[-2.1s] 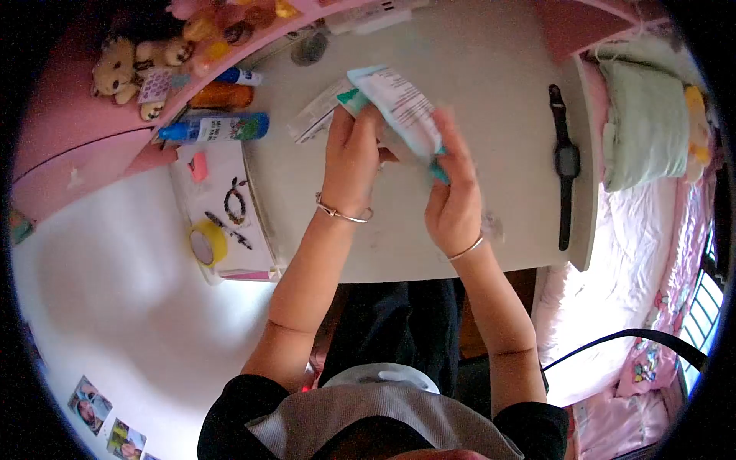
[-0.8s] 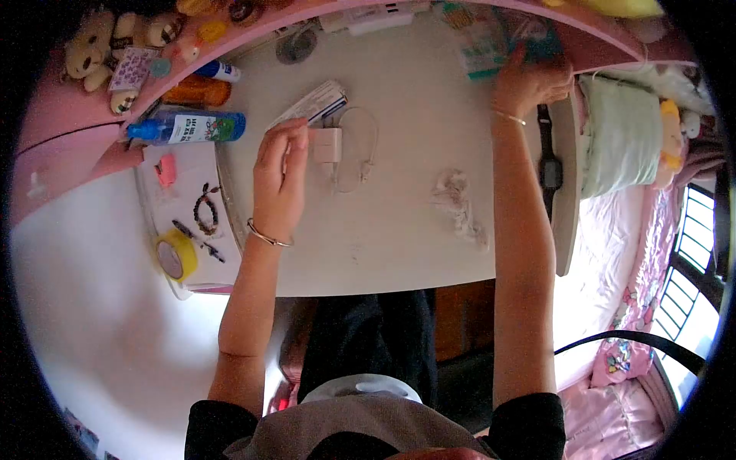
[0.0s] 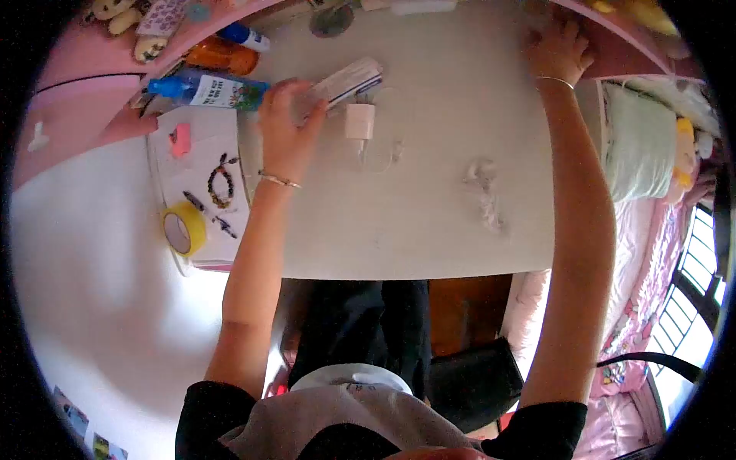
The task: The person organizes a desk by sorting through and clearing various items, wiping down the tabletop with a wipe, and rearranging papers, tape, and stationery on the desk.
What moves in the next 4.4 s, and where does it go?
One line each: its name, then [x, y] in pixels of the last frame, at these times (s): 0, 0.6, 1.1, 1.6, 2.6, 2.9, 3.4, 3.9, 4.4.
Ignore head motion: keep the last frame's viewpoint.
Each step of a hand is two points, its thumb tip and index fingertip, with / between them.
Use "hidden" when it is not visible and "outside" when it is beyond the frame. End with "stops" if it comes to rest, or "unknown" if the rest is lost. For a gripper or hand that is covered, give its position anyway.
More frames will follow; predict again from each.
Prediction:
teal and white wet wipes pack: [536, 16] [551, 30] [550, 50] [550, 50] [550, 50] [550, 50] [551, 41] [585, 72] [571, 58]
white and blue medicine box: [343, 85] [392, 58] [509, 90] [499, 132] [567, 70] [508, 40] [518, 30] [554, 46] [552, 45]
left hand: [323, 103]/[305, 86] [384, 86]/[372, 51] [499, 111]/[496, 74] [477, 154]/[486, 124] [529, 89]/[521, 48] [516, 41]/[509, 38] [530, 25]/[516, 16] [566, 43]/[558, 31] [532, 31]/[535, 20]
right hand: [534, 31]/[560, 14] [536, 45]/[544, 25] [574, 99]/[573, 79] [560, 148]/[562, 121] [570, 108]/[588, 97] [524, 83]/[537, 64] [544, 36]/[553, 43] [566, 68]/[599, 75] [564, 67]/[581, 64]

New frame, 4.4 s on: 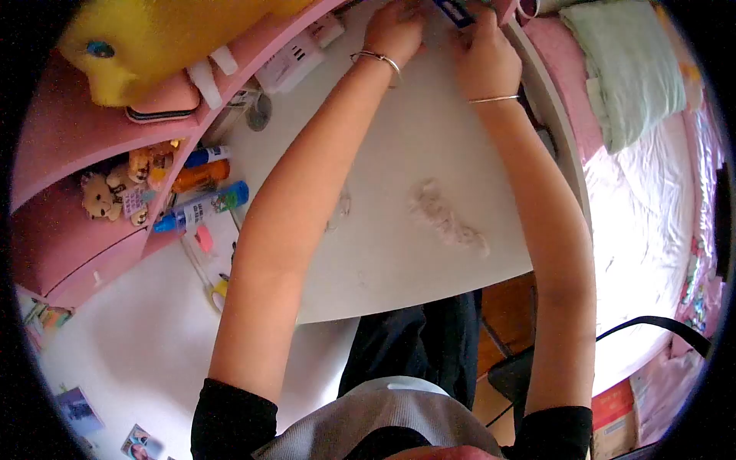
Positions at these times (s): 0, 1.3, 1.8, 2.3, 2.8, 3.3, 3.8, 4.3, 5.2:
teal and white wet wipes pack: [462, 16] [443, 24] [443, 24] [443, 24] [443, 24] [443, 24] [443, 24] [443, 24] [464, 8]
white and blue medicine box: [453, 11] [309, 411] outside outside outside outside outside outside [386, 138]
left hand: [418, 14]/outside [339, 405]/[288, 408] outside outside outside outside outside outside [399, 171]/[418, 98]
right hand: [462, 33]/[478, 15] outside/[315, 450] unknown

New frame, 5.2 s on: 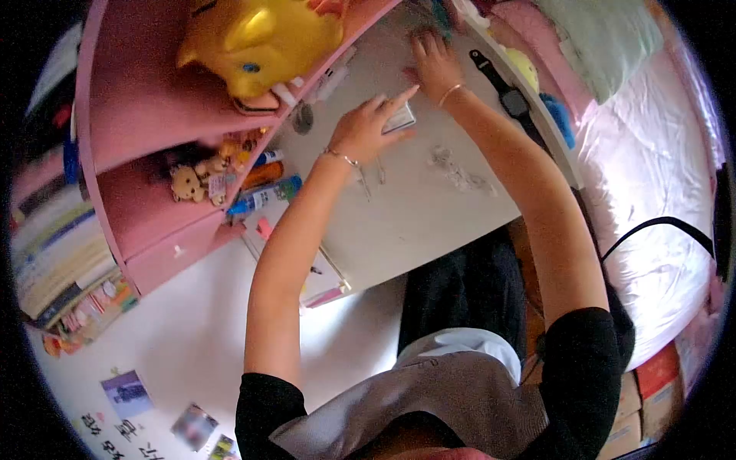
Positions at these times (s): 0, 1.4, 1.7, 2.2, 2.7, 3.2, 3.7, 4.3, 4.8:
white and blue medicine box: [397, 117] [424, 19] hidden hidden hidden [418, 19] stops
white charger with cable: [350, 170] [350, 170] [350, 170] [350, 170] [370, 164] [387, 41] stops
crumpled white wipe: [458, 172] [458, 172] [458, 172] [443, 164] [446, 165] [451, 174] [450, 156] [428, 93] [483, 202]
left hand: [409, 137]/[411, 88] [407, 29]/[407, 7] [417, 109]/[407, 90] [372, 195]/[339, 179] [381, 169]/[356, 146] [406, 47]/[378, 33] [384, 84]/[352, 71] [371, 275]/[360, 265] [437, 66]/[416, 51]
right hand: [410, 62]/[415, 40] [458, 79]/[464, 71] [474, 129]/[474, 118] [454, 189]/[434, 171] [455, 197]/[437, 173] [455, 205]/[441, 179] [443, 172]/[436, 139] [426, 109]/[420, 84] [479, 217]/[472, 196]

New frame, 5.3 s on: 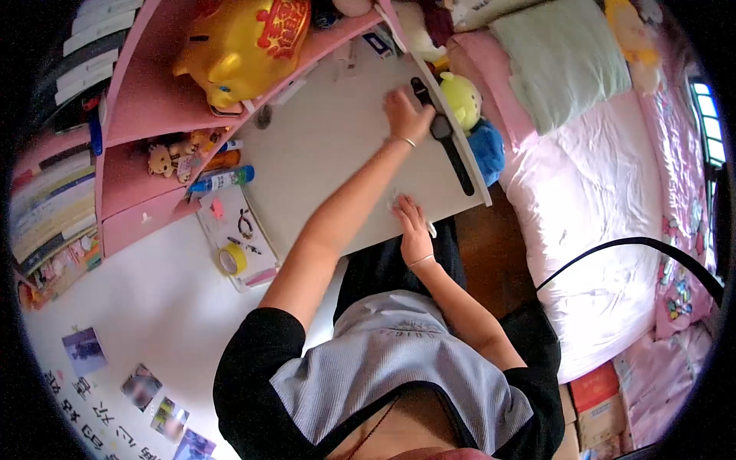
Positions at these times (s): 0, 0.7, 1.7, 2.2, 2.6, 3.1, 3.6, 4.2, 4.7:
crumpled white wipe: [407, 209] [435, 148] [456, 181] [438, 205] [373, 158] [349, 211] [322, 223] stops
black smartwatch: [440, 127] [312, 195] [409, 136] [432, 113] stops
dark beaded bracelet: [245, 225] [245, 225] [245, 225] [245, 225] [245, 225] [245, 225] [245, 225] [244, 225] [308, 180]
left hand: [423, 105]/[401, 84] [318, 190]/[313, 176] [405, 129]/[407, 120] [413, 107]/[397, 98] [279, 255]/[280, 253] [279, 293]/[281, 290] [238, 282]/[229, 284] [265, 264]/[258, 262] [248, 236]/[240, 240]
right hand: [408, 227]/[398, 209] [432, 163]/[422, 135] [445, 187]/[450, 161] [430, 215]/[422, 198] [368, 170]/[355, 157] [344, 218]/[336, 208] [311, 228]/[302, 212] [250, 237]/[247, 232] [295, 172]/[300, 168]

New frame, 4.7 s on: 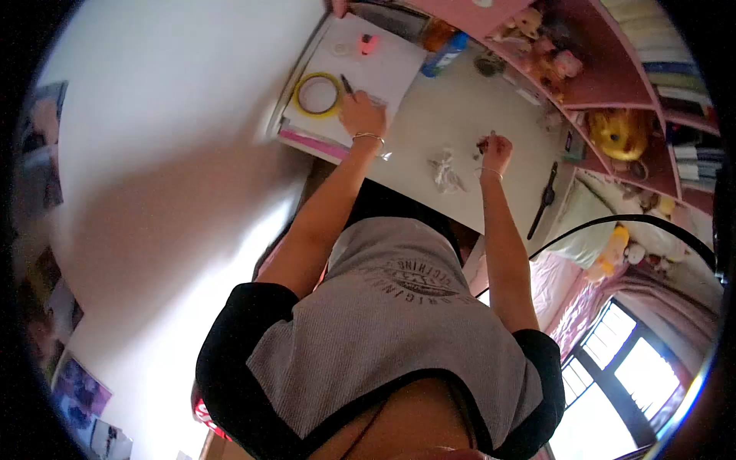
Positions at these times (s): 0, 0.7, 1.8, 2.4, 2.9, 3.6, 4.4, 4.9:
dark beaded bracelet: [484, 146] [503, 175] stops
yellow tape roll: [319, 94] [319, 94] [444, 116] [441, 124] stops
small pink stationery gadget: [368, 44] [368, 44] [368, 44] [368, 44] [368, 44] [378, 41] [377, 117] [355, 105]
small clear tape roll: [340, 49] [340, 49] [340, 49] [340, 49] [340, 49] [340, 49] [367, 111] [363, 120]
small white eraser-like item: hidden [390, 123] [496, 161] hidden hidden hidden hidden hidden
left hand: [381, 106]/[364, 97] [384, 125]/[376, 123] [431, 132]/[436, 128] [340, 192]/[340, 185] [314, 266]/[311, 263] [297, 238]/[296, 234] [363, 114]/[370, 106] [320, 120]/[332, 110]
right hand: [490, 134]/[494, 136] [391, 126]/[392, 123] [494, 165]/[493, 167] [395, 11]/[396, 13] outside [339, 59]/[351, 38] [371, 130]/[375, 100] [351, 118]/[351, 102]

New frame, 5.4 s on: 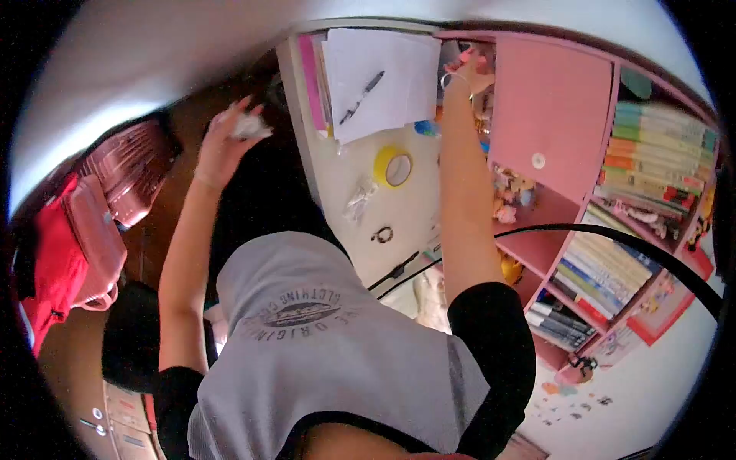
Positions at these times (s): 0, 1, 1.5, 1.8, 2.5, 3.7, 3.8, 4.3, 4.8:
black pen: [362, 98] [362, 98] [362, 98] [362, 98] [365, 85] [397, 201] stops
small clear tape roll: [248, 125] [202, 190] [204, 190] [267, 161] hidden [411, 215] stops
stack of white papers and notebooks: [377, 83] [377, 83] [377, 83] [377, 83] [377, 83] [377, 83] [374, 77] [368, 73] [362, 91]
left hand: [232, 112]/[244, 105] [185, 177]/[192, 175] [188, 176]/[194, 173] [258, 147]/[262, 139] [365, 112]/[371, 89] [341, 58]/[346, 40] [326, 50]/[330, 32] [314, 67]/[324, 34] [283, 87]/[288, 62]
right hand: [473, 52]/[478, 59] [467, 79]/[476, 91] [465, 74]/[473, 80] [332, 132]/[336, 121] [403, 222]/[398, 218] [385, 180]/[402, 184] [362, 146]/[381, 150] [351, 103]/[354, 113] [358, 133]/[355, 140]

